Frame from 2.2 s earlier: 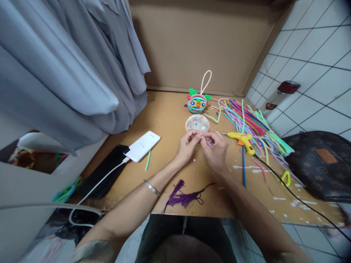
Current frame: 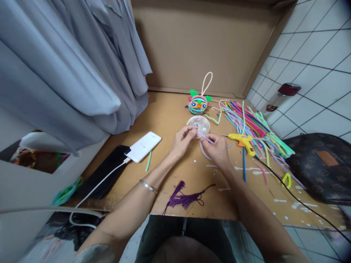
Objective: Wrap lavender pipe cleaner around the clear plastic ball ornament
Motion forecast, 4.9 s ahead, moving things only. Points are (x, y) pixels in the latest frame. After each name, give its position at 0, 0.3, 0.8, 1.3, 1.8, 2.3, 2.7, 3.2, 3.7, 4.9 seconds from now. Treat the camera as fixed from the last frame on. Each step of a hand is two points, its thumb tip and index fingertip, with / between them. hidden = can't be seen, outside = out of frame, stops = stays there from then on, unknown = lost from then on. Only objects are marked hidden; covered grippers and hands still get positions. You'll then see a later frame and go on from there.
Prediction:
lavender pipe cleaner: (202, 144) (201, 143) (201, 145) (201, 147) (199, 150) (201, 153) (201, 155) (200, 156) (201, 158) (200, 151)
left hand: (199, 131)/(198, 131) (201, 133)/(198, 135) (204, 135)/(200, 137) (203, 134)/(200, 138) (202, 134)/(200, 136) (206, 138)/(202, 140) (207, 139)/(203, 143) (207, 138)/(202, 143) (208, 138)/(202, 143) (204, 135)/(199, 141)

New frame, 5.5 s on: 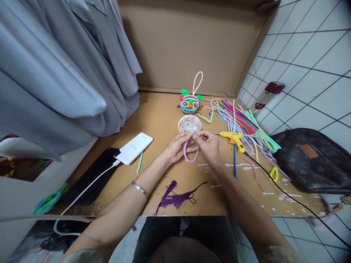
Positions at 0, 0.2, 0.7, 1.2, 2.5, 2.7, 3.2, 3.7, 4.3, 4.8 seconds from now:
lavender pipe cleaner: (191, 149) (190, 147) (191, 145) (191, 146) (194, 152) (195, 153) (198, 155) (203, 156) (201, 157) (192, 157)
yellow hot glue gun: (233, 138) (233, 138) (231, 137) (237, 130) (224, 135) (224, 137) (227, 138) (227, 138) (227, 138) (224, 137)
left hand: (193, 134)/(192, 135) (191, 133)/(191, 134) (187, 130)/(189, 131) (189, 132)/(191, 133) (201, 142)/(198, 142) (201, 141)/(198, 142) (202, 142)/(200, 145) (203, 142)/(197, 145) (207, 146)/(203, 148) (200, 139)/(195, 142)
right hand: (192, 135)/(193, 138) (196, 134)/(193, 136) (226, 139)/(239, 139) (234, 135)/(241, 134) (223, 139)/(230, 137) (223, 138)/(229, 136) (201, 143)/(200, 143) (206, 137)/(209, 143) (202, 140)/(201, 144) (221, 139)/(232, 140)

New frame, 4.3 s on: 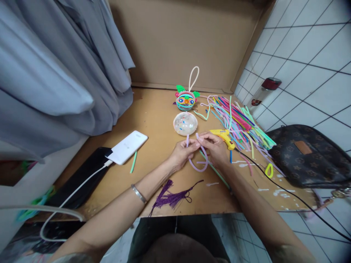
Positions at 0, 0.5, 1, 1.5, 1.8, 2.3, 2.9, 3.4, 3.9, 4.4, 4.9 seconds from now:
lavender pipe cleaner: (197, 155) (188, 155) (188, 153) (187, 152) stops
yellow hot glue gun: (224, 136) (220, 135) (226, 125) (217, 125) stops
left hand: (204, 144)/(199, 146) (196, 137)/(191, 140) (196, 135)/(191, 136) (194, 136)/(191, 135) (194, 136)/(192, 135) (193, 135)/(192, 134) stops
right hand: (198, 138)/(198, 142) (217, 137)/(229, 137) (222, 130)/(229, 129) (215, 132)/(224, 129) stops

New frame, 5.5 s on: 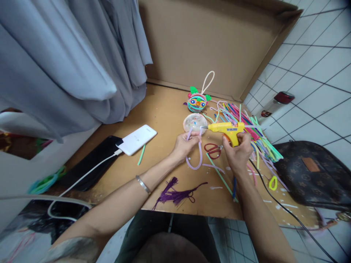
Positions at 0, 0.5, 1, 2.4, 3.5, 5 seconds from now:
lavender pipe cleaner: (194, 151) (194, 151) (195, 154) (197, 155) stops
yellow hot glue gun: (228, 130) (231, 128) (233, 137) (233, 141) stops
left hand: (203, 137)/(202, 135) (203, 136)/(201, 135) (206, 139)/(201, 141) (192, 128)/(188, 137) (203, 135)/(198, 143) (201, 136)/(197, 142)
right hand: (223, 137)/(234, 136) (226, 136)/(237, 136) (229, 139)/(236, 141) (204, 136)/(204, 138) (203, 137)/(202, 137) (200, 138)/(200, 138)

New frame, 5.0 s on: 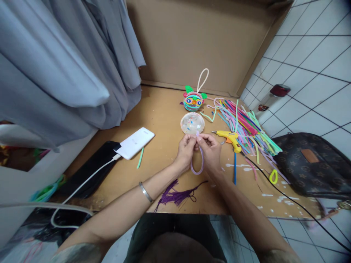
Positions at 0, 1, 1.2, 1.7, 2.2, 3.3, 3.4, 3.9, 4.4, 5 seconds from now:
left hand: (199, 135)/(195, 141) (202, 136)/(195, 139) (203, 137)/(195, 139) (204, 137)/(197, 141) (203, 138)/(200, 136) (200, 139)/(198, 139) (200, 139)/(198, 139) (200, 138)/(198, 135) (201, 138)/(199, 139) (200, 134)/(195, 138)

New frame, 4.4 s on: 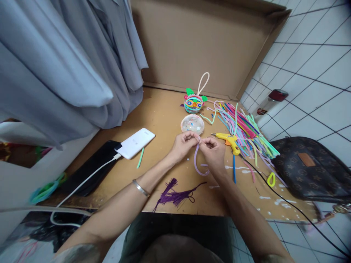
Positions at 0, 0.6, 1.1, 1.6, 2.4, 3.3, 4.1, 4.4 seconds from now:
lavender pipe cleaner: (199, 158) (197, 157) (194, 140) (191, 134) (196, 133) (196, 133) (199, 140) (199, 141)
left hand: (201, 139)/(198, 140) (200, 135)/(195, 139) (186, 122)/(182, 128) (180, 119)/(175, 126) (182, 122)/(178, 125) (180, 123)/(180, 127) (195, 136)/(192, 143) (198, 138)/(194, 144)
right hand: (199, 140)/(198, 144) (198, 140)/(196, 142) (198, 139)/(197, 143) (204, 135)/(205, 138) (208, 133)/(210, 137) (209, 133)/(211, 135) (198, 142)/(197, 141) (199, 142)/(197, 141)

